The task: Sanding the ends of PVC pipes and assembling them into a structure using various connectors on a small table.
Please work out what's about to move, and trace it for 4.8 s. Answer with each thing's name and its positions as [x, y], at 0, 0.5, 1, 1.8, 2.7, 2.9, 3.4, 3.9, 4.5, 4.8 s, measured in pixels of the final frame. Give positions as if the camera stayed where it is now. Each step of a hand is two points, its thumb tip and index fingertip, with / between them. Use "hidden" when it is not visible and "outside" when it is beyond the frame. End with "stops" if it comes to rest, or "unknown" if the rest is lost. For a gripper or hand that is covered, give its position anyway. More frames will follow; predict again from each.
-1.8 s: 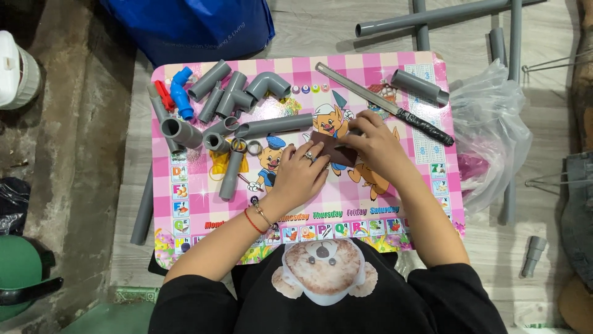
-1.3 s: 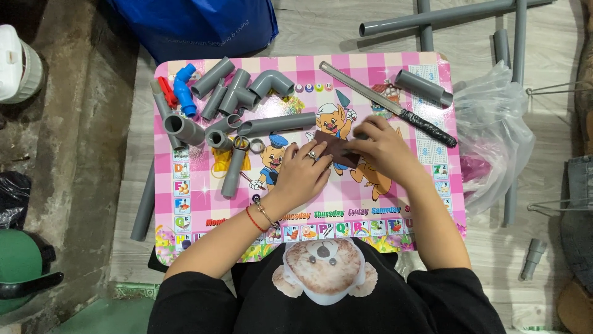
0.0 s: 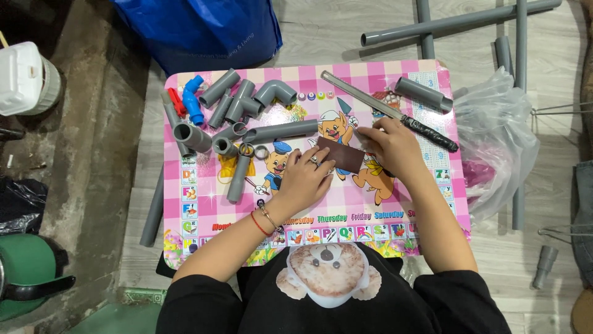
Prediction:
brown sandpaper piece: [340, 155] [337, 142] [332, 142] [327, 142] [315, 133] [321, 135] [318, 154] [342, 117] [322, 136] [325, 130]
short gray PVC pipe with angled end: [368, 144] [366, 136] [351, 140] [367, 156] [331, 155] [276, 154] [274, 155] [302, 145] [310, 151] [314, 154]
left hand: [331, 173]/[334, 162] [341, 171]/[343, 136] [347, 135]/[357, 118] [360, 160]/[369, 151] [334, 159]/[335, 141] [270, 147]/[280, 144] [284, 153]/[282, 133] [314, 152]/[307, 136] [326, 161]/[325, 139] [323, 162]/[326, 146]
right hand: [364, 140]/[360, 132] [377, 127]/[366, 115] [369, 139]/[357, 134] [361, 142]/[356, 149] [346, 136]/[331, 141] [348, 133]/[337, 134] [318, 170]/[331, 149] [342, 129]/[341, 112] [312, 152]/[308, 125] [316, 145]/[310, 131]

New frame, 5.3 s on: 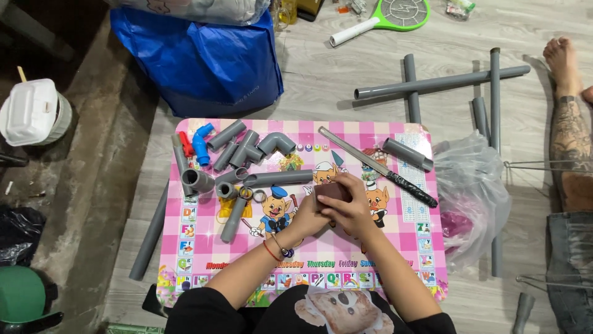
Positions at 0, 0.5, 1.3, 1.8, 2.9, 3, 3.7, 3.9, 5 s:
brown sandpaper piece: [332, 194] [333, 202] [332, 210] [338, 212] [347, 205] [336, 211] [351, 203] [343, 209] [347, 202]
left hand: [332, 212]/[336, 195] [333, 215]/[341, 202] [333, 224]/[335, 207] [334, 222]/[334, 212] [333, 221]/[336, 209] [333, 226]/[340, 203] [333, 220]/[334, 209] [336, 222]/[336, 209] [341, 218]/[334, 211]
right hand: [320, 209]/[318, 195] [321, 211]/[322, 196] [320, 214]/[328, 185] [319, 224]/[339, 208] [328, 215]/[353, 201] [318, 225]/[340, 206] [334, 215]/[354, 198] [324, 222]/[347, 203] [336, 212]/[348, 193]

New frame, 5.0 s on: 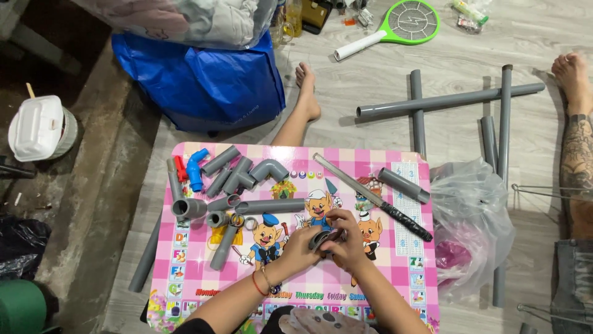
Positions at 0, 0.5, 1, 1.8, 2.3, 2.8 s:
brown sandpaper piece: [331, 238] [327, 240] [340, 237] [348, 228] [342, 241] [337, 250]
left hand: [327, 251]/[319, 243] [333, 257]/[333, 239] [337, 246]/[329, 235] [332, 238]/[320, 239] [329, 244]/[323, 245] [334, 254]/[323, 248]
right hand: [319, 248]/[333, 227] [310, 257]/[327, 229] [322, 249]/[340, 216] [339, 237]/[356, 223] [330, 256]/[349, 232] [326, 265]/[346, 240]

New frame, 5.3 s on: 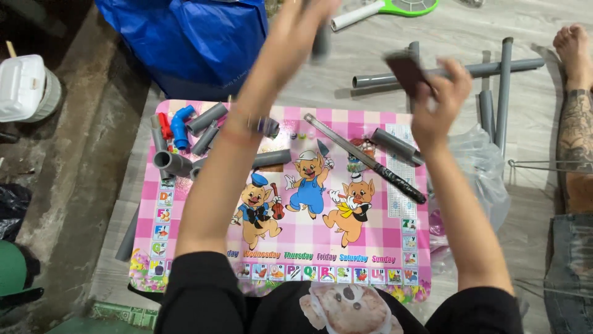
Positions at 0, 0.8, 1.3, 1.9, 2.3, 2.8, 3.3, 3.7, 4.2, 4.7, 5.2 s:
brown sandpaper piece: [408, 73] [307, 183] [301, 185] [300, 188] [298, 191] [311, 181] [312, 179] [307, 184] [307, 187] [329, 200] [320, 213]
short gray PVC pipe with angled end: hidden [307, 174] [309, 174] [309, 176] [307, 177] hidden hidden hidden [303, 183] [311, 200] [303, 203]
right hand: [416, 83]/[417, 83] [329, 181]/[333, 176] [320, 179]/[322, 174] [324, 176]/[327, 173] [321, 180]/[325, 176] [326, 172]/[331, 168] [332, 169]/[336, 165] [325, 173]/[330, 168] [304, 193]/[318, 165] [305, 209]/[329, 170] [297, 221]/[323, 181]

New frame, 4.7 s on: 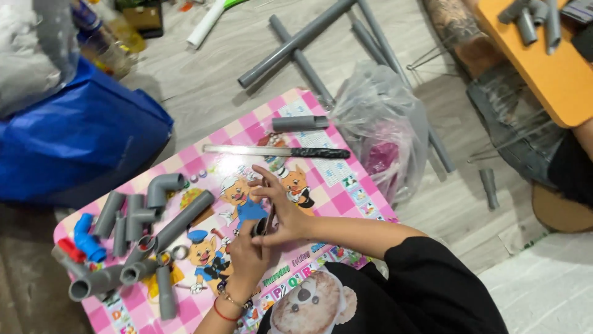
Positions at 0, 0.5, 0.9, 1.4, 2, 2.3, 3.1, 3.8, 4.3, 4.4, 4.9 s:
brown sandpaper piece: [269, 223] [268, 240] [268, 227] [259, 234] [259, 223] [257, 223] [258, 209] [265, 188] [262, 189] [261, 191] [261, 198]
short gray PVC pipe with angled end: [260, 227] [258, 231] [266, 231] [262, 225] [264, 227] [262, 227] [264, 230] [245, 228] [231, 237] [233, 238] [239, 236]
left hand: [268, 232]/[259, 220] [276, 238]/[258, 220] [276, 236]/[262, 224] [273, 232]/[262, 216] [266, 237]/[262, 222] [268, 239]/[261, 220] [257, 231]/[258, 221] [259, 227]/[251, 223] [243, 223]/[237, 249] [244, 223]/[236, 249] [247, 225]/[243, 247]
right hand: [254, 244]/[250, 198] [256, 259]/[249, 213] [257, 258]/[242, 204] [246, 261]/[236, 201] [251, 252]/[240, 197] [253, 253]/[240, 197] [255, 238]/[238, 183] [284, 180]/[248, 168] [287, 177]/[245, 175] [285, 175]/[243, 175] [285, 205]/[247, 184]

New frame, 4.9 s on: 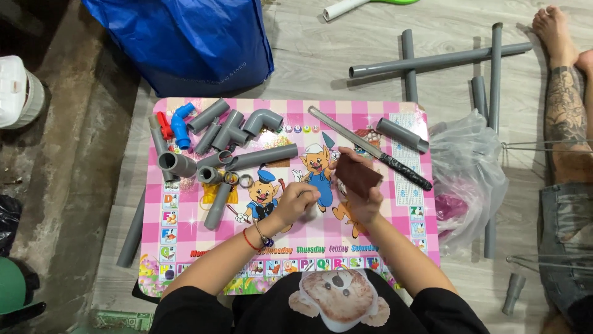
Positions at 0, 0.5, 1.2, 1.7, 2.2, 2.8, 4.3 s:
brown sandpaper piece: [358, 176] [329, 190] [327, 186] [320, 185] [327, 179] [332, 172] [312, 192]
short gray PVC pipe with angled end: [314, 197] [317, 198] [314, 190] [310, 175] [312, 185] [311, 183] hidden
left hand: [320, 192]/[304, 209] [312, 182]/[321, 199] [308, 175]/[317, 190] [302, 170]/[313, 185] [301, 171]/[317, 185] [300, 170]/[320, 179] [299, 168]/[319, 176]
right hand: [377, 194]/[350, 158] [304, 215]/[318, 181] [307, 210]/[334, 170] [311, 207]/[307, 192] [327, 200]/[313, 186] [326, 202]/[315, 180] [315, 198]/[300, 189]

